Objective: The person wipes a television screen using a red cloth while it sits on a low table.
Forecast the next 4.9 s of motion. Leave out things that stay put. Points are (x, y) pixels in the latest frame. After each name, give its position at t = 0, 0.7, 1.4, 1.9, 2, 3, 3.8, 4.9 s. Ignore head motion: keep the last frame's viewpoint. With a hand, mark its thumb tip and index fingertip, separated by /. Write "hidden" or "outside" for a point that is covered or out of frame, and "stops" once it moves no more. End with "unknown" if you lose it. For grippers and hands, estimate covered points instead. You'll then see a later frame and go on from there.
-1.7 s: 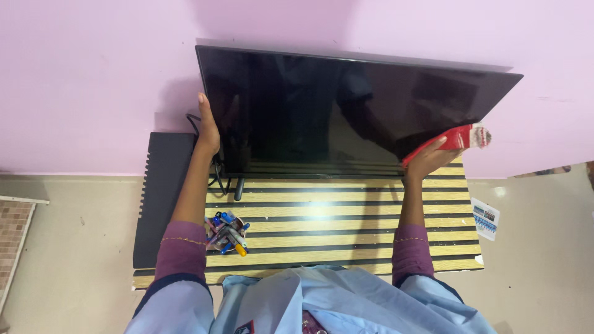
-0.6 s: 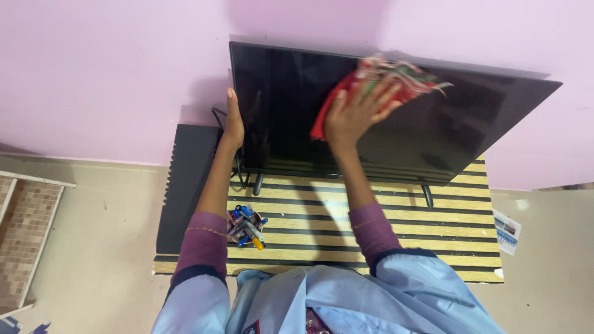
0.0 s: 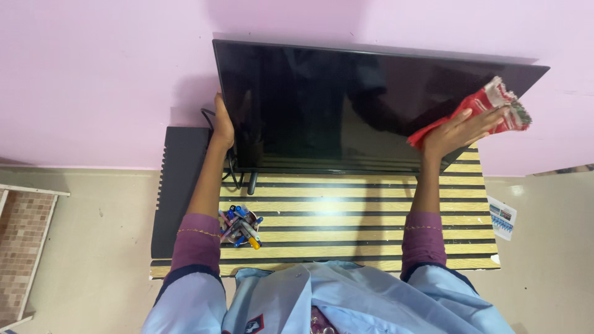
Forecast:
red patterned cloth: (473, 114) (323, 77) (245, 105) (467, 123) (425, 118) (308, 155) (502, 91) (397, 164)
left hand: (217, 90)/(241, 86) (220, 89)/(240, 83) (227, 96)/(242, 88) (218, 97)/(240, 92) (218, 97)/(241, 92) (227, 92)/(245, 87) (226, 89)/(244, 86) (227, 96)/(244, 91)
right hand: (469, 109)/(502, 108) (308, 86)/(317, 61) (238, 119)/(230, 96) (471, 118)/(503, 120) (414, 114)/(446, 112) (285, 163)/(306, 145) (494, 90)/(537, 85) (374, 163)/(391, 148)

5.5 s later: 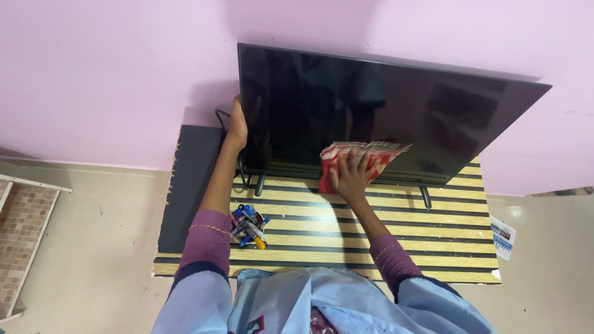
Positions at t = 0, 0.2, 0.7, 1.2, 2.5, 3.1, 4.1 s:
red patterned cloth: (357, 162) (376, 157) (345, 145) (457, 93) (294, 118) (274, 158) (339, 77)
left hand: (237, 96)/(254, 94) (238, 95)/(253, 92) (235, 96)/(251, 92) (238, 97)/(257, 95) (249, 102)/(253, 92) (233, 91)/(238, 84) (236, 90)/(251, 82)
right hand: (333, 166)/(342, 149) (349, 170)/(357, 149) (319, 154)/(326, 133) (444, 84)/(478, 76) (279, 135)/(264, 121) (264, 166)/(254, 151) (320, 81)/(321, 59)

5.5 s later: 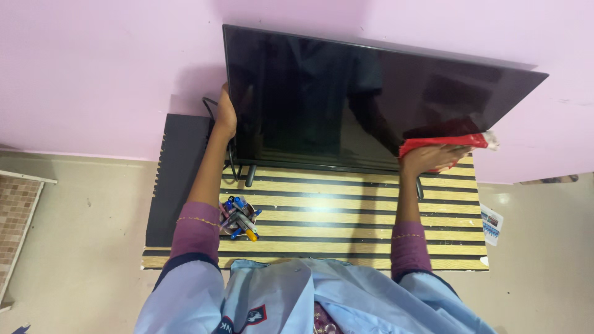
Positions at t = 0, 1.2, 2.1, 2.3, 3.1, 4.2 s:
red patterned cloth: (445, 147) (391, 128) (446, 94) (318, 64) (495, 98) (418, 160)
right hand: (438, 139)/(466, 145) (369, 125)/(398, 121) (434, 85)/(469, 88) (280, 70)/(297, 41) (488, 104)/(520, 94) (408, 156)/(431, 150)

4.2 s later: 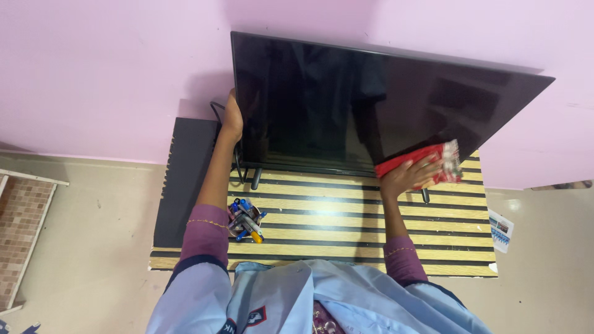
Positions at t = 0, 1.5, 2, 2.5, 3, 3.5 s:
red patterned cloth: (422, 164) (363, 116) (341, 97) (272, 163) (267, 101) (274, 97)
right hand: (412, 160)/(436, 155) (332, 123)/(345, 103) (316, 106)/(316, 86) (266, 183)/(252, 167) (255, 117)/(243, 96) (256, 114)/(247, 95)

